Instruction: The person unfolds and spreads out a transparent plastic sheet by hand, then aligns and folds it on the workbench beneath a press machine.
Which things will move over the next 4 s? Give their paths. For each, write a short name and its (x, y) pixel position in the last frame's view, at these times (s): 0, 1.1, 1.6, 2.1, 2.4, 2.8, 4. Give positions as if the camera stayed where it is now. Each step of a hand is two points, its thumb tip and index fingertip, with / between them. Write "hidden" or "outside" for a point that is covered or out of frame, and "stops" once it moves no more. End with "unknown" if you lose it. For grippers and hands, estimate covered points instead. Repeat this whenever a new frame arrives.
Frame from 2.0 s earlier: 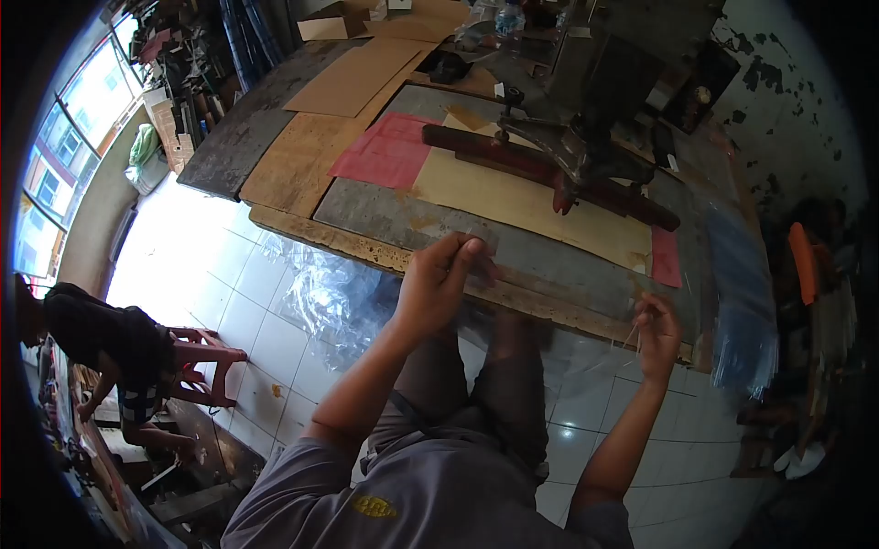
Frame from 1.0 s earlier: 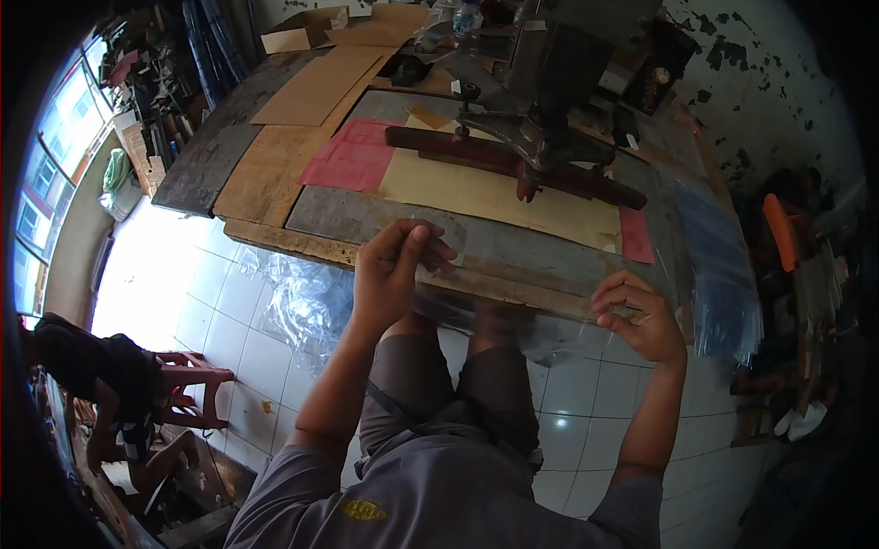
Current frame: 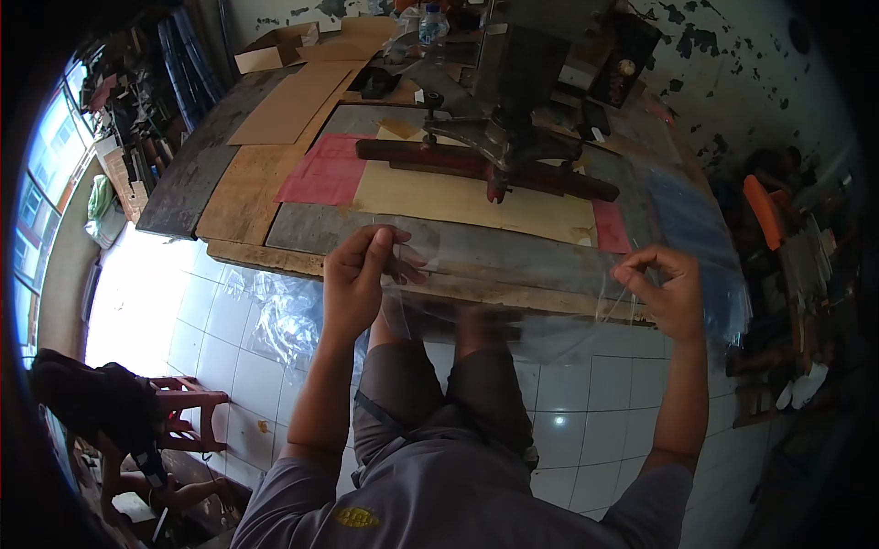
transparent plastic sheet: (497, 299) (488, 316) (493, 314) (493, 308) (496, 305) (494, 311) (489, 319)
left hand: (384, 232)/(405, 239) (386, 235)/(406, 240) (395, 230)/(417, 241) (376, 230)/(399, 237) (359, 232)/(382, 240) (353, 235)/(376, 239) (348, 241)/(370, 245)
right hand: (620, 273)/(622, 269) (608, 318)/(612, 312) (616, 305)/(621, 307) (615, 310)/(620, 315) (622, 299)/(623, 303) (622, 291)/(618, 289) (601, 292)/(596, 300)

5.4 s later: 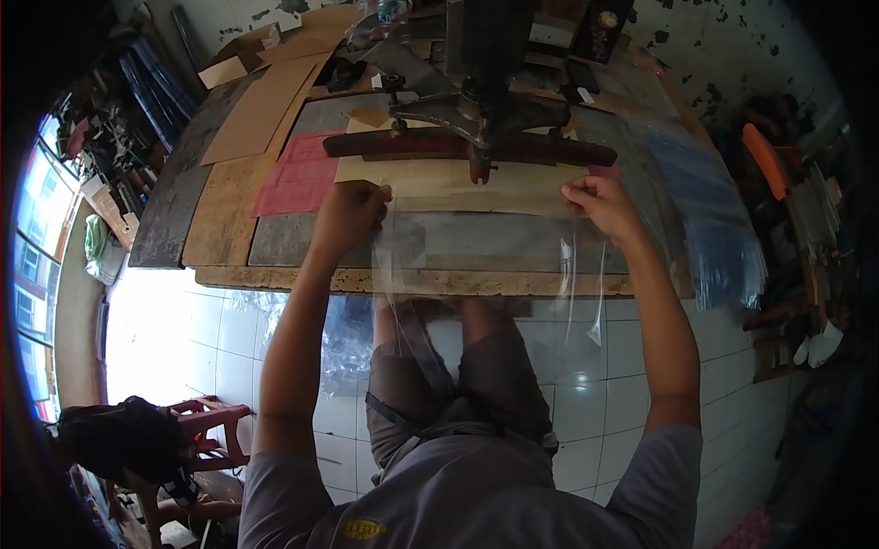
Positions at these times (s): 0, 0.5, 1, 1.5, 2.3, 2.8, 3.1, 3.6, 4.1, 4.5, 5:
transparent plastic sheet: (490, 277) (483, 265) (482, 259) (473, 254) (477, 243) (482, 245) stops
left hand: (386, 189)/(383, 207) (389, 177)/(384, 173) (388, 184)/(388, 183) (384, 186)/(383, 179) (389, 178)/(391, 168) stops
right hand: (564, 189)/(564, 194) (549, 182)/(553, 179) (555, 185)/(552, 179) (559, 189)/(549, 178) (564, 179)/(555, 169) stops

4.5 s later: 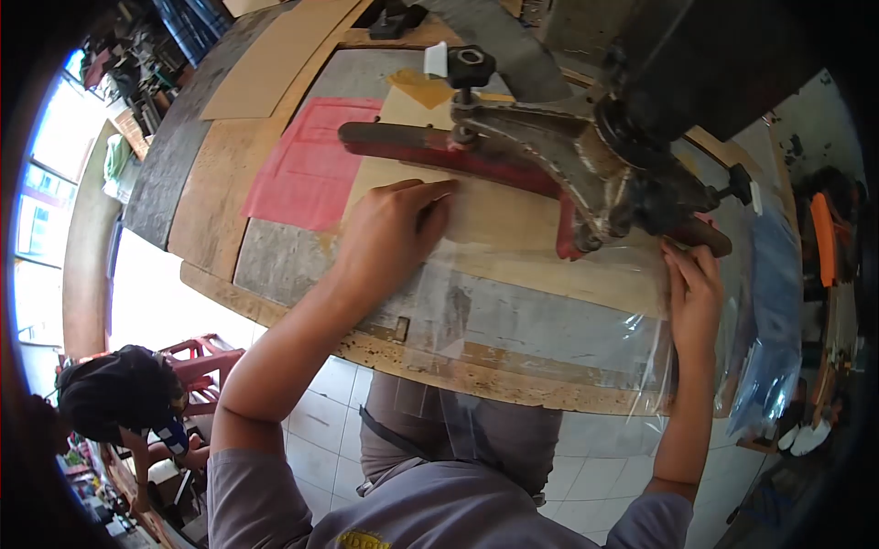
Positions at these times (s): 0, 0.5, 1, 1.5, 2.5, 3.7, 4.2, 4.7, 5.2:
transparent plastic sheet: (543, 313) (542, 314) (543, 314) (552, 317) (553, 315) (545, 332) stops
left hand: (443, 203)/(449, 184) (444, 203)/(450, 184) (446, 200)/(450, 182) (445, 203)/(451, 184) (447, 202)/(449, 186) (354, 328)/(303, 326) (355, 321)/(306, 322) stops
right hand: (672, 263)/(668, 245) (675, 261)/(668, 241) (674, 261)/(670, 241) (674, 263)/(670, 244) (675, 267)/(672, 247) (654, 427)/(697, 403) (653, 411)/(692, 402) (644, 407)/(692, 405) (648, 375)/(690, 404)

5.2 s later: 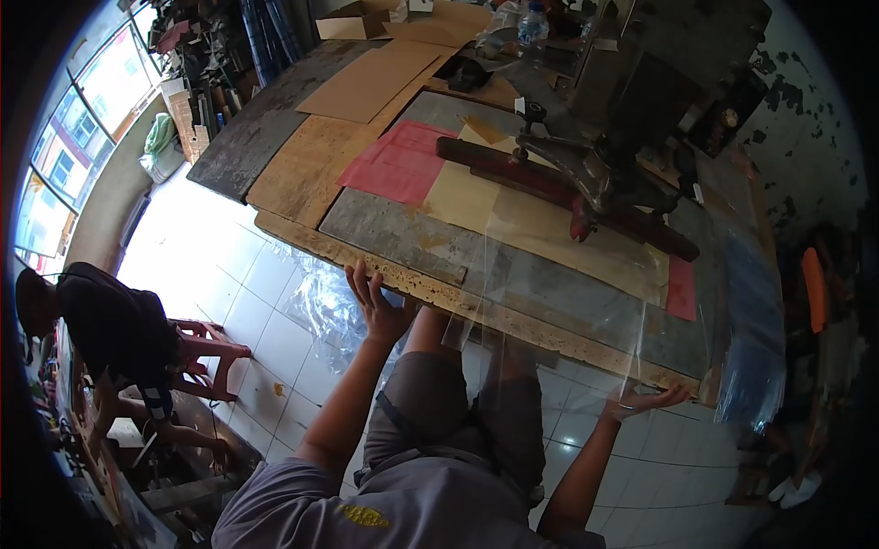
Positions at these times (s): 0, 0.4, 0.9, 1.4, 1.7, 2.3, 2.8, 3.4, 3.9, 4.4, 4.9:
left hand: (409, 289)/(376, 270) (406, 288)/(375, 269) (408, 286)/(375, 269) (410, 285)/(375, 269) (410, 285)/(375, 269) (410, 285)/(375, 269) (409, 285)/(375, 269) (403, 289)/(375, 270) (437, 258)/(451, 230) (500, 223)/(512, 204) (492, 219)/(510, 205)

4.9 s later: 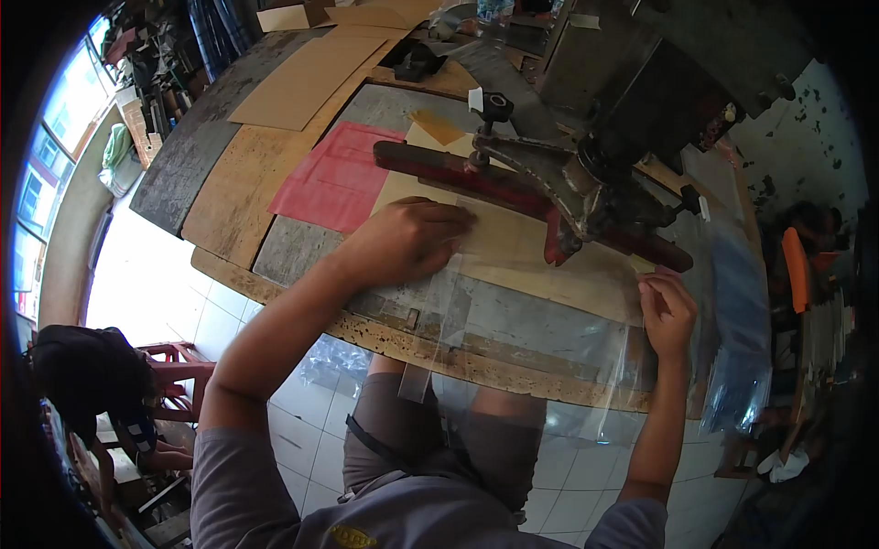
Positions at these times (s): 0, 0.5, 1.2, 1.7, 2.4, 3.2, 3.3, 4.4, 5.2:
transparent plastic sheet: (536, 321) (529, 314) (529, 344) (523, 352) (507, 366) (524, 361) (525, 363) (526, 355) (530, 362)
left hand: (447, 248)/(468, 229) (442, 223)/(428, 223) (451, 260)/(433, 258) (437, 274)/(416, 271) (387, 292)/(392, 308) (431, 299)/(434, 274) (431, 299)/(434, 271) (430, 313)/(434, 269) (429, 320)/(405, 279)
right hand: (645, 285)/(649, 281) (642, 283)/(648, 289) (640, 304)/(646, 311) (627, 320)/(633, 320) (626, 395)/(639, 347) (649, 379)/(659, 357) (649, 379)/(659, 357) (655, 369)/(662, 347) (642, 389)/(648, 373)

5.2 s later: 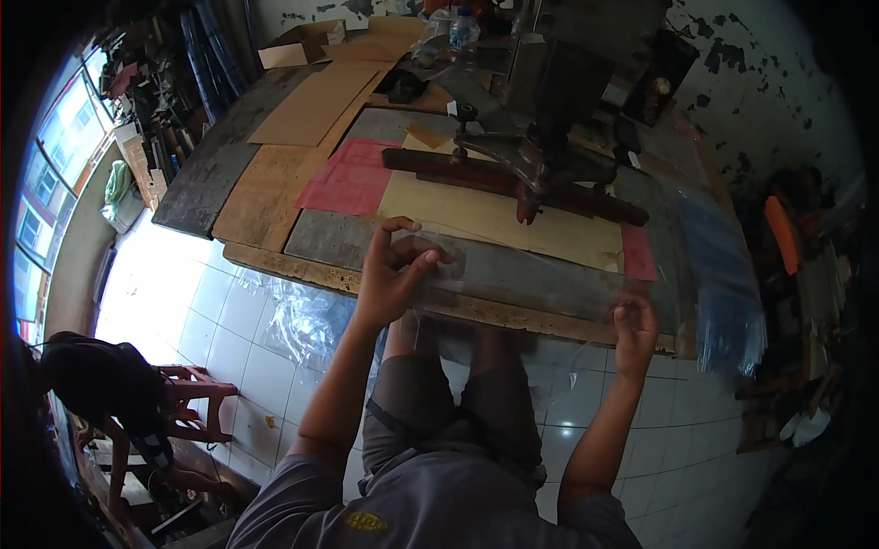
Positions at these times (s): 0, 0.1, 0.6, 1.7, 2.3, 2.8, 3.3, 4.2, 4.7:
transparent plastic sheet: (519, 305) (519, 308) (510, 349) (498, 369) (523, 339) (584, 309) (560, 372) (473, 400) (448, 444)
left hand: (432, 255)/(413, 228) (419, 268)/(389, 244) (377, 312)/(331, 315) (368, 359)/(346, 373) (403, 302)/(379, 276) (510, 437)/(512, 391) (479, 455)/(484, 457) (517, 544)/(511, 536) (543, 523)/(538, 521)
right hand: (617, 308)/(620, 297) (624, 322)/(629, 314) (644, 356)/(642, 364) (633, 377)/(634, 393) (669, 325)/(657, 316) (703, 392)/(703, 369) (681, 397)/(699, 356) (580, 400)/(559, 384) (489, 439)/(482, 437)

